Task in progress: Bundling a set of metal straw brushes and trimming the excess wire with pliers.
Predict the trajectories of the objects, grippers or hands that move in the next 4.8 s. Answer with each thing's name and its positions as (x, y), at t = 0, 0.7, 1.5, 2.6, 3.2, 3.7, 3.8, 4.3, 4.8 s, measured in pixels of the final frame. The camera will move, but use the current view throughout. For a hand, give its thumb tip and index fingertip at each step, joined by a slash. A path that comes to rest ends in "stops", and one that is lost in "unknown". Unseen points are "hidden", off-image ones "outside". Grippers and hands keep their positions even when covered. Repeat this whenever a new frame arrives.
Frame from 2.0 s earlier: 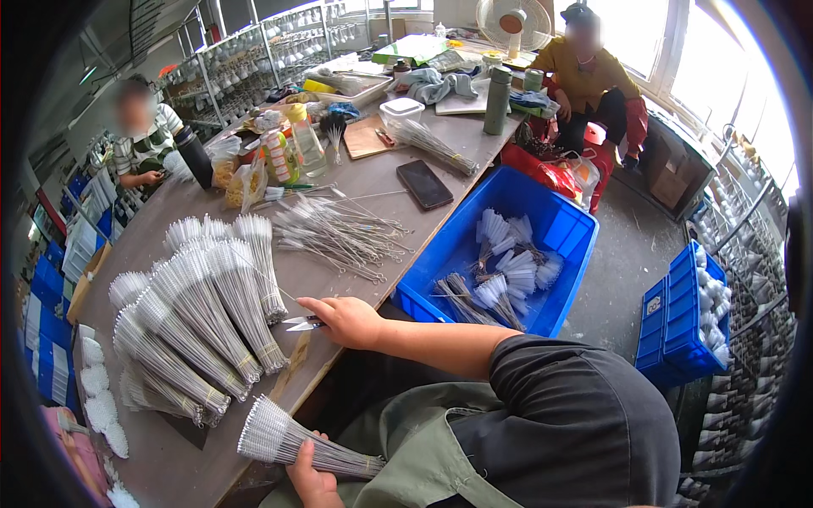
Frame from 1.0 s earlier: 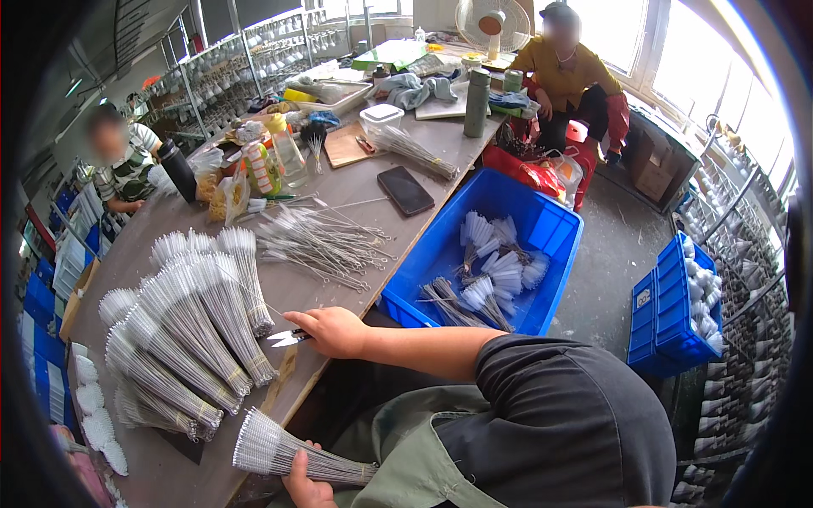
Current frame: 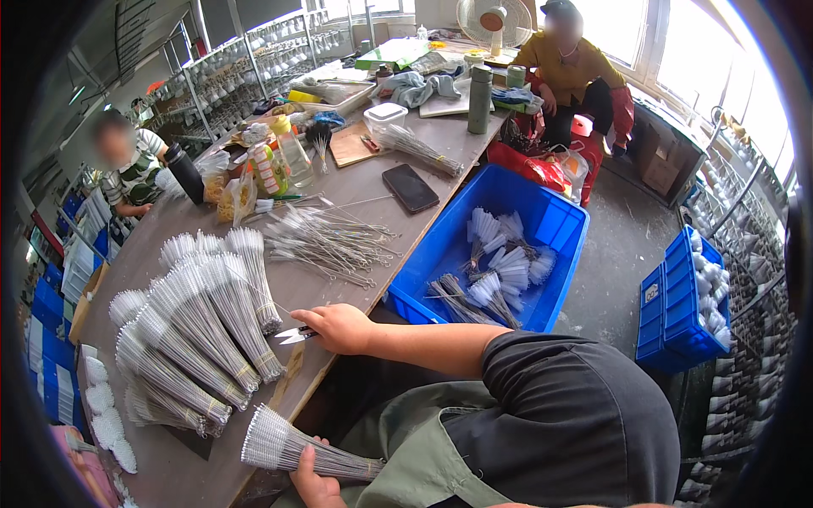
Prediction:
small blue-handled snips: (299, 334) (302, 319) (301, 316) stops
single metal straw brush: (267, 295) (267, 284) (269, 276) (271, 262) (282, 255) (284, 256) (283, 255) (282, 256) (265, 264)
right hand: (314, 336)/(295, 314) (313, 325)/(299, 307) (313, 324)/(300, 310) (313, 323)/(303, 311) (316, 324)/(307, 313) (315, 322)/(307, 312) (315, 323)/(306, 312) (316, 324)/(306, 313) (309, 321)/(298, 307)

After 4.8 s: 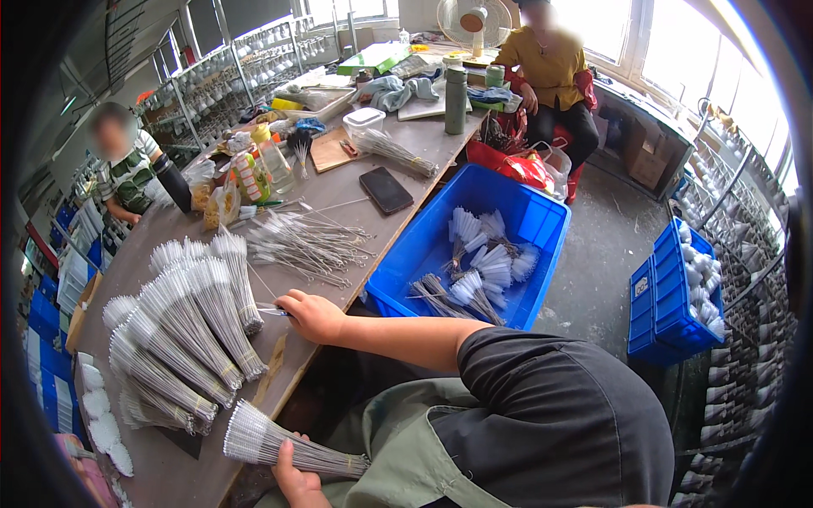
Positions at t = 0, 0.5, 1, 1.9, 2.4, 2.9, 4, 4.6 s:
banded bundle of metal straw brushes: (290, 448) (289, 454) (305, 442) stops
small blue-handled snips: (280, 311) (282, 327) (285, 345) (268, 360) stops
left hand: (284, 444)/(279, 432) (290, 455)/(283, 439) (320, 452)/(315, 431) (316, 449)/(313, 433) stops
right hand: (290, 319)/(280, 306) (306, 267)/(293, 250) (282, 362)/(280, 368) (264, 380)/(270, 388) (272, 395)/(273, 387) (272, 391)/(276, 388) stops

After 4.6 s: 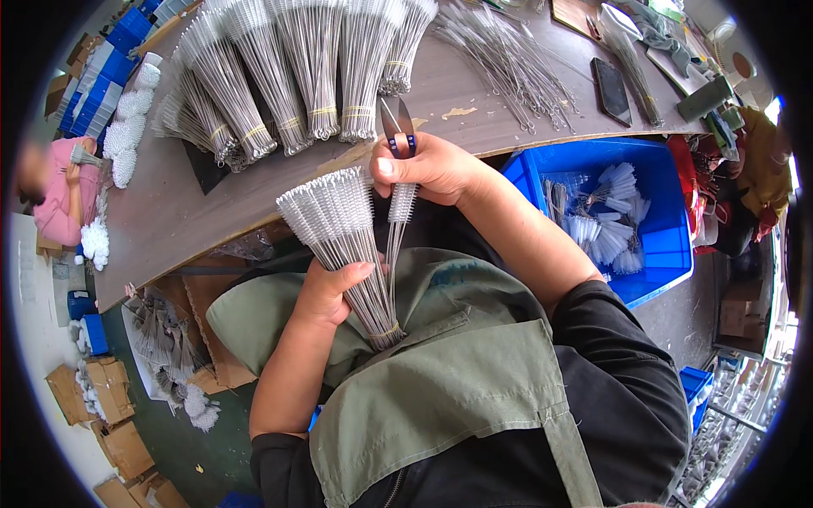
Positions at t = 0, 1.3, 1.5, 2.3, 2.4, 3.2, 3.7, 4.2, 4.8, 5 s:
banded bundle of metal straw brushes: (352, 255) (351, 257) (354, 257) (353, 252) (359, 248) (344, 248) (342, 241) (347, 238) (345, 243) (366, 242)
small blue-handled snips: (399, 132) (384, 132) (395, 137) (368, 136) (364, 140) (356, 152) (364, 145) (362, 143) (365, 151) (392, 152)
left hand: (362, 267)/(367, 243) (362, 270)/(368, 242) (365, 269)/(370, 244) (369, 261)/(368, 241) (370, 260)/(368, 237) (351, 258)/(349, 233) (350, 259)/(349, 232) (352, 258)/(348, 221) (354, 260)/(354, 229) (376, 257)/(376, 234)
right hand: (375, 169)/(384, 173) (366, 171)/(381, 172) (375, 171)/(377, 177) (361, 154)/(387, 181) (345, 169)/(377, 181) (349, 192)/(359, 187) (353, 184)/(365, 183) (348, 185)/(364, 181) (352, 184)/(358, 178) (377, 181)/(391, 173)

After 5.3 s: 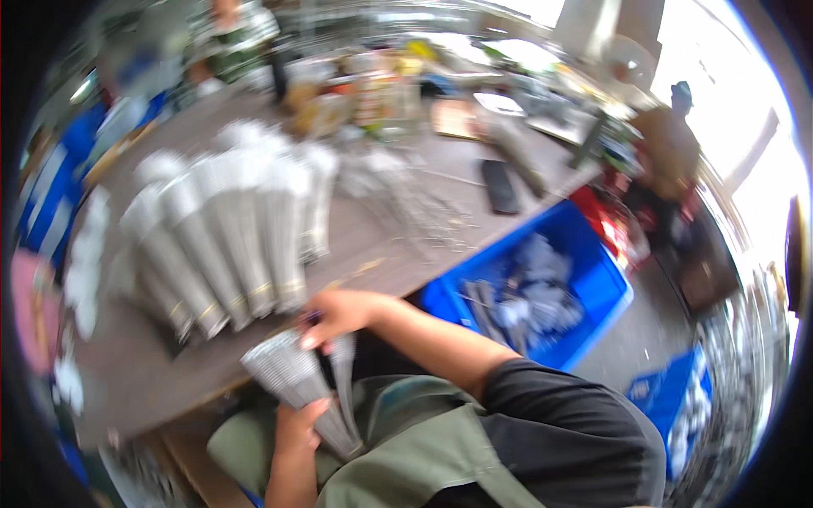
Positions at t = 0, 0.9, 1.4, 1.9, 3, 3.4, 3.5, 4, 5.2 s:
banded bundle of metal straw brushes: (311, 394) (309, 382) (304, 388) (302, 385) (301, 378) (288, 384) (289, 386) (284, 380) (290, 377)
small blue-handled snips: (309, 317) (307, 301) (295, 306) (301, 302) (295, 293) (287, 309) (286, 310) (291, 308) (285, 298)
left hand: (323, 404)/(317, 380) (316, 396)/(311, 372) (313, 398)/(305, 366) (312, 393)/(307, 378) (306, 385)/(307, 373) (299, 386)/(307, 387) (294, 385)/(303, 390) (277, 386)/(286, 382) (304, 387)/(306, 375)
right hand: (305, 348)/(314, 339) (300, 338)/(313, 333) (295, 342)/(306, 334) (300, 343)/(308, 335) (290, 330)/(297, 323) (285, 346)/(296, 336) (287, 348)/(293, 333) (292, 350)/(298, 335) (284, 339)/(294, 322)

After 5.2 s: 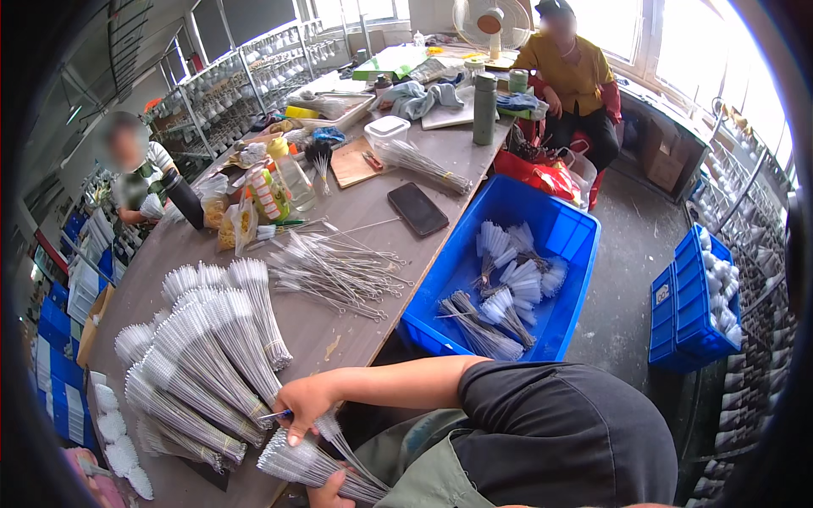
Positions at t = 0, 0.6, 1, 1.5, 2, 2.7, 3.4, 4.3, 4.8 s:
banded bundle of metal straw brushes: (323, 471) (329, 479) (341, 478) (352, 474) stops
small blue-handled snips: (277, 415) (284, 417) (300, 416) (302, 413) (299, 413) (298, 415) (300, 409) (271, 420) (291, 416)
left hand: (338, 474)/(335, 463) (340, 479)/(348, 472) (351, 478)/(352, 469) (357, 483)/(349, 462) (359, 485)/(353, 462) (358, 486)/(353, 465) (355, 483)/(352, 467) (362, 480)/(356, 463) (364, 481)/(358, 467)
right hand: (293, 448)/(296, 430) (302, 452)/(288, 438) (318, 451)/(304, 437) (319, 444)/(316, 429) (316, 443)/(318, 425) (313, 443)/(316, 434) (320, 441)/(308, 432) (273, 441)/(280, 425) (312, 446)/(315, 430)

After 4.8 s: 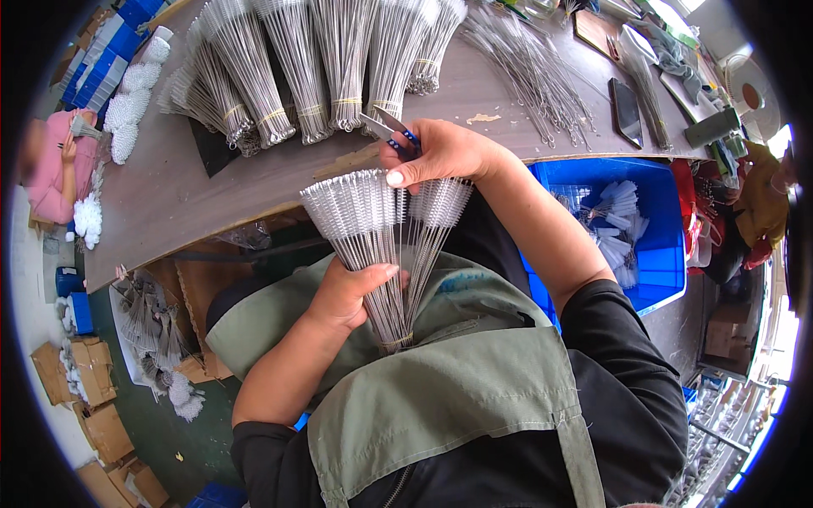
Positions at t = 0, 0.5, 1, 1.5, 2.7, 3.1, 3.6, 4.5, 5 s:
banded bundle of metal straw brushes: (381, 257) (380, 253) (374, 254) (367, 247) (390, 259) (375, 265) stops
small blue-handled snips: (394, 135) (401, 133) (386, 135) (382, 127) (411, 146) (388, 141) (397, 145) (402, 151) (396, 146)
left hand: (387, 270)/(391, 250) (382, 265)/(388, 245) (372, 270)/(376, 233) (371, 268)/(373, 228) (384, 274)/(386, 243) (377, 274)/(382, 249) stops
right hand: (385, 184)/(399, 172) (393, 181)/(402, 171) (376, 193)/(369, 174) (367, 189)/(369, 169) (391, 193)/(404, 179) (377, 193)/(395, 179) (387, 196)/(393, 183) (386, 200)/(389, 188) (384, 187)/(392, 178)

